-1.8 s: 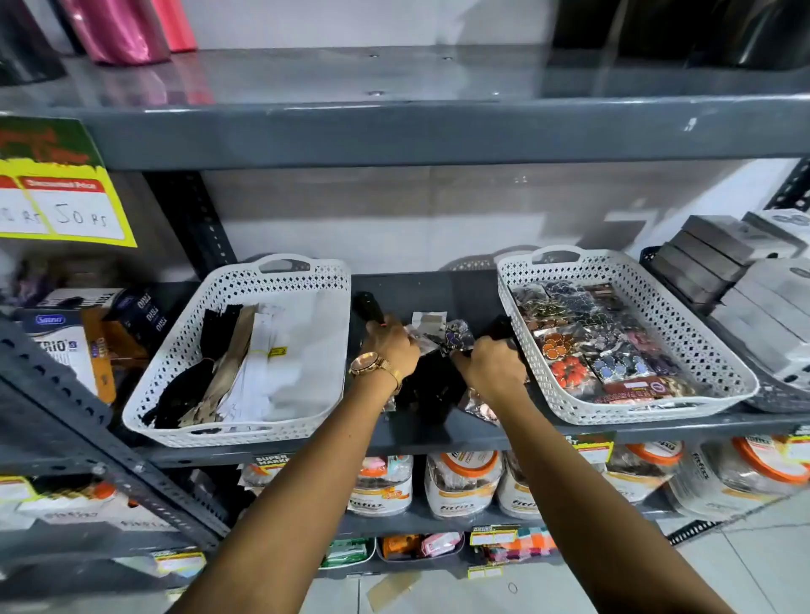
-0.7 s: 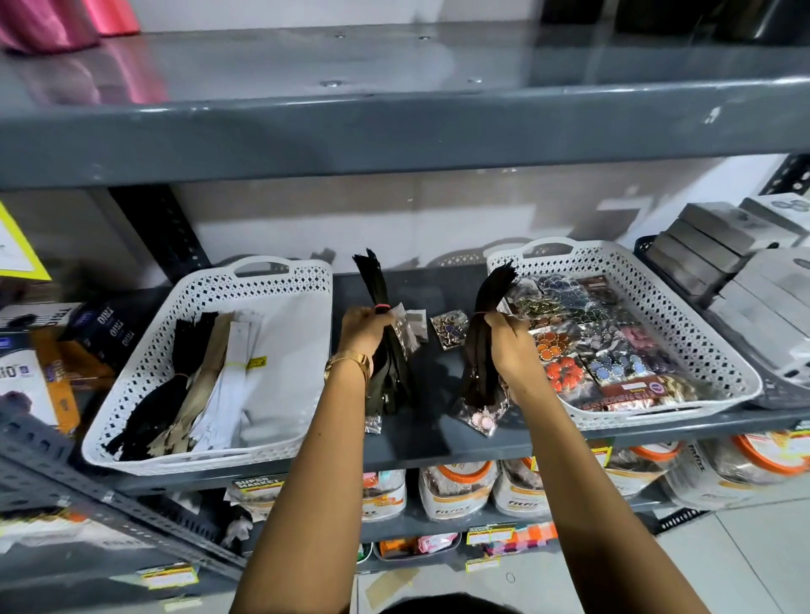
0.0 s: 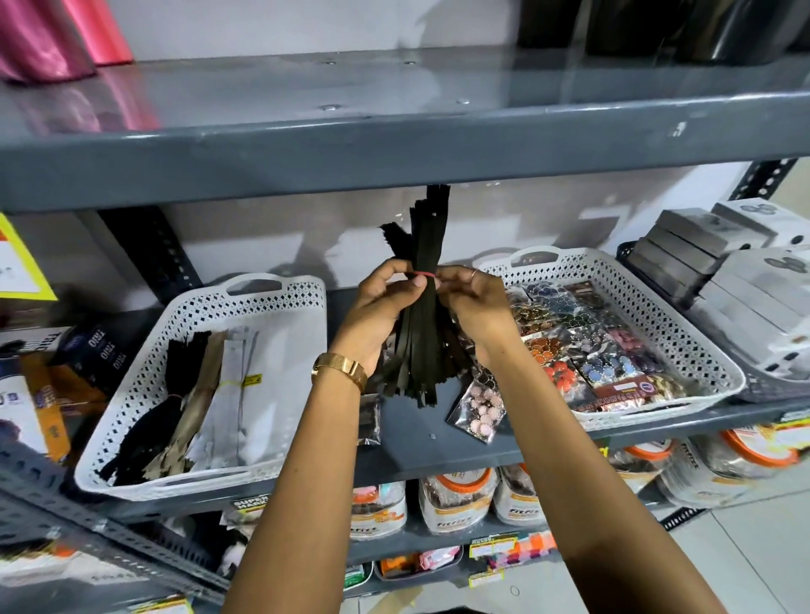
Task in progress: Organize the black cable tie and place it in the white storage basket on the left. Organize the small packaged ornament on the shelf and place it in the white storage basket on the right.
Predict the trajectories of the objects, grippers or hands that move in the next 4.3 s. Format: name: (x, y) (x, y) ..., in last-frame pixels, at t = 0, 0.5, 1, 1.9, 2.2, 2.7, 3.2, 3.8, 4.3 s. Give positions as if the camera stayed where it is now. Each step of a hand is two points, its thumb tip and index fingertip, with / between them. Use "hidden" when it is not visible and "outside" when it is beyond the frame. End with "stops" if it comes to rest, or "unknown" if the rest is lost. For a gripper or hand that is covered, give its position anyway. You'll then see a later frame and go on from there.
olive-black zipper bundle: (421, 304) (333, 306) (337, 335) (369, 366) (369, 367) (371, 377) stops
dark brown zipper bundle: (443, 323) (362, 338) (362, 361) (377, 399) (356, 364) (354, 344) stops
packet of light blue buttons: (368, 422) (368, 422) (383, 373) (451, 386) (451, 386) (447, 373) (465, 374) (475, 355) (484, 337)
clear packet of metallic buttons: (408, 340) (408, 340) (399, 335) (452, 351) (451, 352) (449, 345) (462, 348) (493, 322) (504, 319)
packet of dark blue buttons: (444, 339) (444, 339) (452, 337) (469, 335) stops
left hand: (426, 283)/(430, 274) (339, 278)/(343, 279) (341, 300)/(348, 304) (377, 360)/(361, 336) (401, 391)/(386, 362) (394, 382)/(387, 345) (462, 390)/(446, 354) (496, 344)/(490, 300) (466, 317)/(465, 296)
right hand: (438, 290)/(428, 276) (354, 387)/(363, 348) (371, 369)/(391, 323) (445, 364)/(438, 351) (437, 372)/(440, 338) (440, 382)/(447, 334) (547, 343)/(539, 331) (504, 325)/(503, 314) (509, 309)/(492, 311)

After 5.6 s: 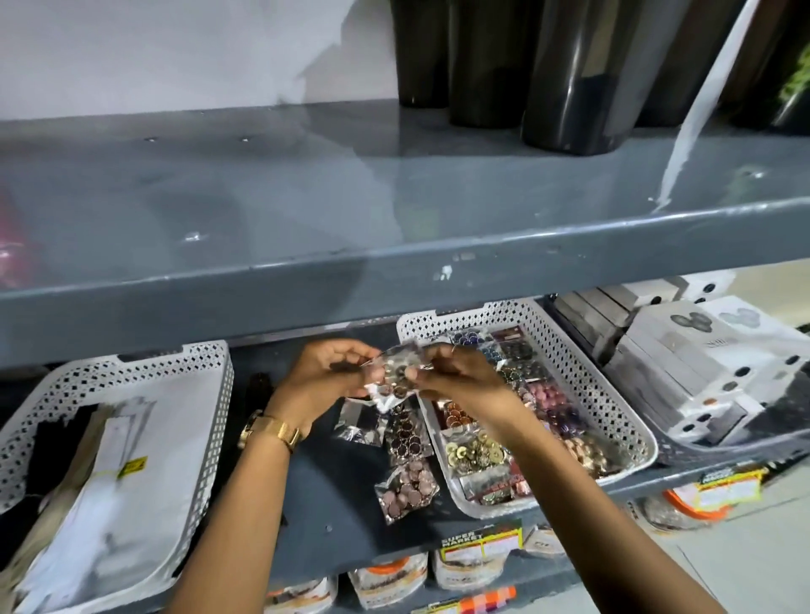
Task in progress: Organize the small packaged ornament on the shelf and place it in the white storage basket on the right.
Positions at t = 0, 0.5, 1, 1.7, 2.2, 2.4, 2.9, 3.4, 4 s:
packet of pink buttons: (406, 489) (406, 489) (386, 496) (387, 505) (363, 434) (442, 360) (513, 400) stops
packet of light blue buttons: (361, 422) (364, 424) (351, 422) (327, 415) (323, 371) (380, 356) (473, 399) (467, 406) (461, 413)
clear packet of metallic buttons: (396, 373) (532, 427) (529, 438) stops
packet of dark blue buttons: (387, 394) (387, 394) (387, 394) (387, 394) (387, 394) (387, 394) (387, 394) (389, 394) (345, 426)
packet of dark gold-rimmed buttons: (406, 437) (406, 437) (406, 437) (406, 437) (406, 437) (406, 437) (406, 437) (406, 437) (379, 435)
left hand: (381, 377)/(382, 359) (371, 430)/(363, 407) (351, 423)/(341, 418) (328, 408)/(329, 407) (325, 379)/(300, 347) (374, 362)/(375, 336) (447, 395)/(455, 381) (391, 371)/(395, 368) (347, 420)/(332, 399)
right hand: (409, 381)/(408, 370) (537, 433)/(549, 434) (393, 489)/(376, 466) (399, 486)/(378, 463) (372, 422)/(371, 411) (448, 342)/(442, 340) (494, 383)/(488, 380) (408, 394)/(400, 394) (384, 459)/(378, 425)

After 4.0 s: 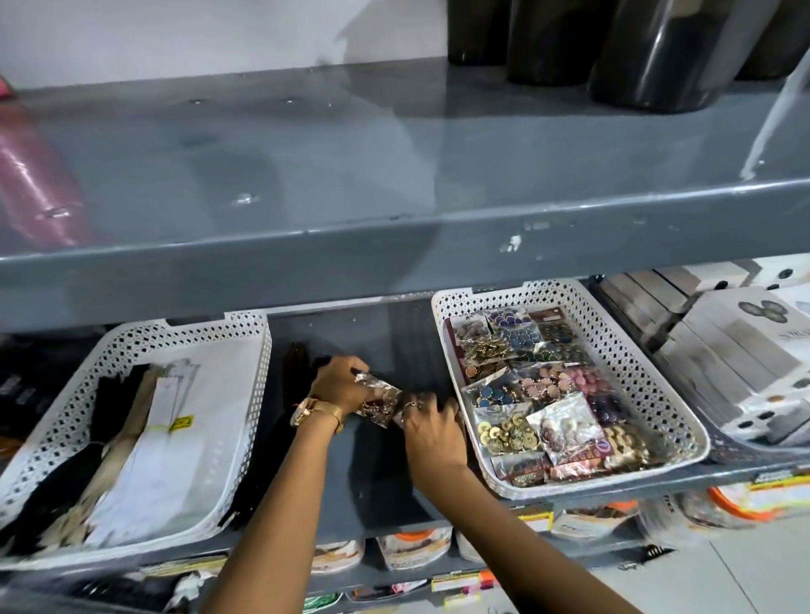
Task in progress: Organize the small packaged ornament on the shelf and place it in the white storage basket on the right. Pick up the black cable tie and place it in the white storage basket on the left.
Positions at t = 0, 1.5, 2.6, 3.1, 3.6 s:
olive-black zipper bundle: (268, 449) (268, 449) (363, 404) (327, 417) (165, 420)
dark brown zipper bundle: (294, 384) (294, 384) (293, 409) (301, 413) (126, 415)
packet of dark blue buttons: (377, 399) (474, 331) hidden hidden hidden
packet of dark gold-rimmed buttons: (411, 410) (522, 328) hidden hidden hidden
left hand: (379, 394)/(365, 372) (448, 336)/(430, 318) (320, 419)/(281, 383) (293, 409)/(311, 368) (130, 405)/(139, 353)
right hand: (416, 434)/(410, 400) (500, 322)/(497, 316) (376, 373)/(360, 393) (361, 397)/(345, 374) (184, 410)/(184, 370)

